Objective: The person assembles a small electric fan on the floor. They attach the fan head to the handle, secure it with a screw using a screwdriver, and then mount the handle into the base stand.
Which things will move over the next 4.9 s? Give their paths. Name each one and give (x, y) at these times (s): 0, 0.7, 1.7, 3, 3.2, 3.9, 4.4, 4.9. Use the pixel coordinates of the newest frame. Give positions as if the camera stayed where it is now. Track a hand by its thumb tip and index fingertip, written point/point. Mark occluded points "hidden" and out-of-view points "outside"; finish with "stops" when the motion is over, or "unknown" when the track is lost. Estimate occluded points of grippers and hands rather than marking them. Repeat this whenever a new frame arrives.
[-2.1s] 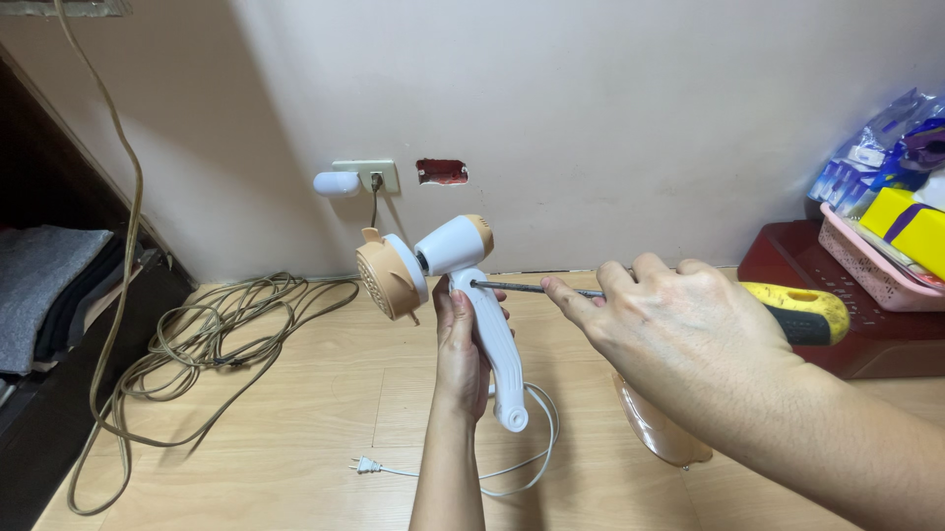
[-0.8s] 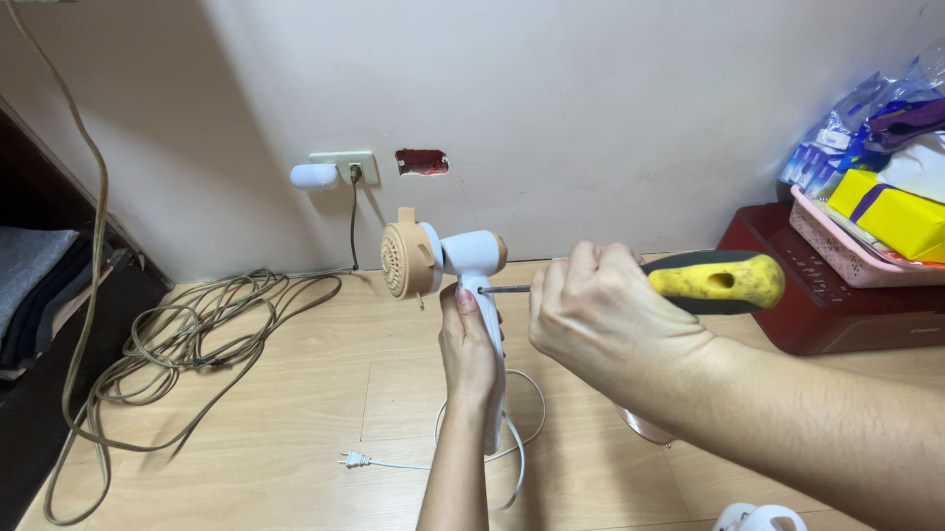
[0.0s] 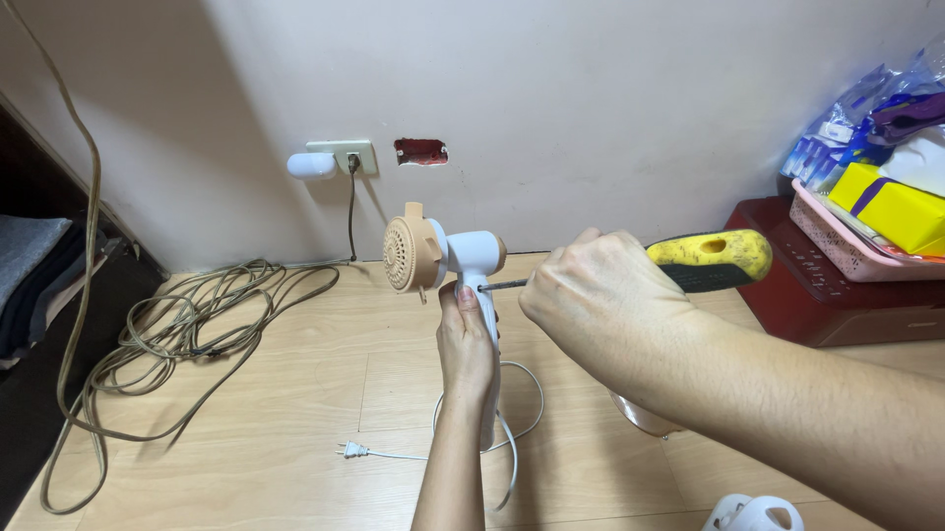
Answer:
white and tan fan head with handle: (475, 298) (486, 316) (520, 412) (521, 376) (529, 375) (538, 373) (530, 386) (495, 359)
yellow and black screwdriver: (661, 265) (732, 424) outside stops
white clamp base: (756, 516) (756, 516) (756, 516) (673, 454) (678, 451) (686, 436) (707, 412) (710, 390)
left hand: (463, 285)/(476, 285) (465, 292)/(503, 317) (538, 405)/(528, 406) (591, 377)/(525, 363) (602, 383)/(530, 360) (608, 384)/(507, 342) (612, 385)/(512, 350) (616, 353)/(560, 334)
right hand: (649, 337)/(620, 321) (651, 429)/(638, 426) (649, 417)/(645, 410) (669, 392)/(655, 390) (668, 391)/(655, 388) (666, 376)/(653, 375) (681, 393)/(658, 347) (662, 351)/(639, 333)

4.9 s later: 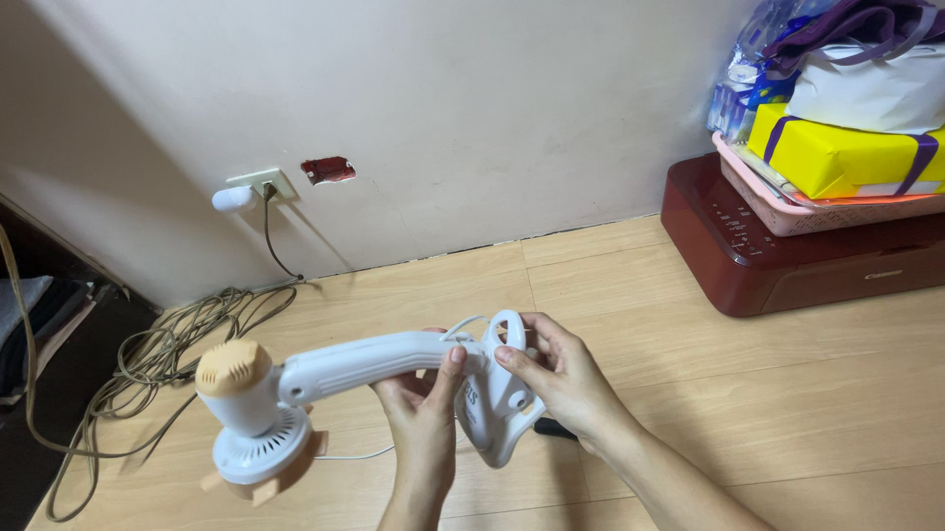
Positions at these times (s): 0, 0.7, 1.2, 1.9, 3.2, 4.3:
white and tan fan head with handle: (328, 370) (387, 298) (418, 303) (412, 305) (380, 317) (363, 329)
white clamp base: (501, 392) (518, 413) (522, 430) (523, 430) (516, 431) (507, 431)
left hand: (461, 355)/(419, 338) (481, 357)/(431, 321) (489, 381)/(443, 319) (489, 383)/(441, 323) (469, 375)/(433, 334) (461, 370)/(431, 347)
right hand: (499, 350)/(498, 331) (504, 361)/(511, 347) (502, 386)/(516, 358) (502, 389)/(523, 355) (507, 381)/(513, 352) (501, 395)/(507, 362)

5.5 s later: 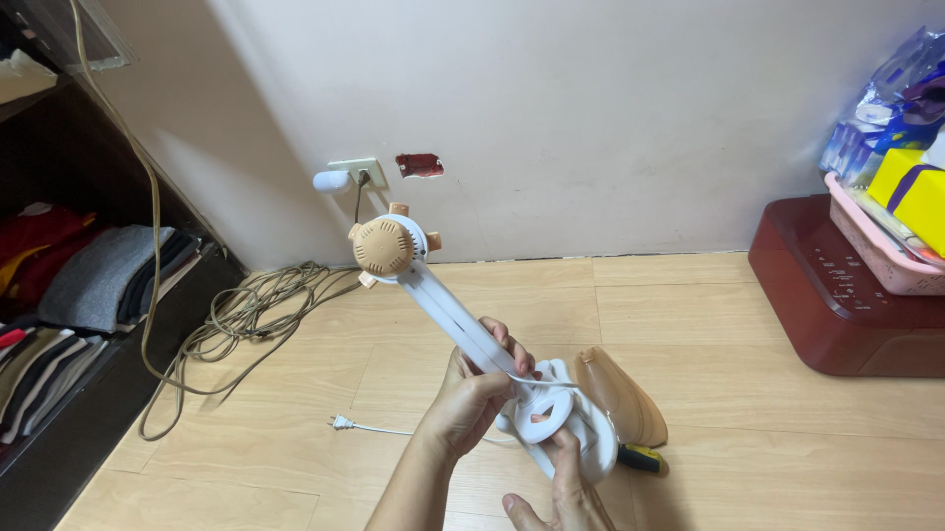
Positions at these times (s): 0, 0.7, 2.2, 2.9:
white and tan fan head with handle: (434, 299) (414, 323) (405, 359) (405, 399)
white clamp base: (561, 425) (536, 439) (544, 455) (544, 503)
left hand: (510, 387)/(504, 339) (511, 380)/(499, 352) (495, 397)/(482, 385) (495, 442)/(478, 429)
right hand: (512, 493)/(538, 412) (545, 424)/(552, 382) (699, 413)/(689, 408) (686, 431)/(681, 433)

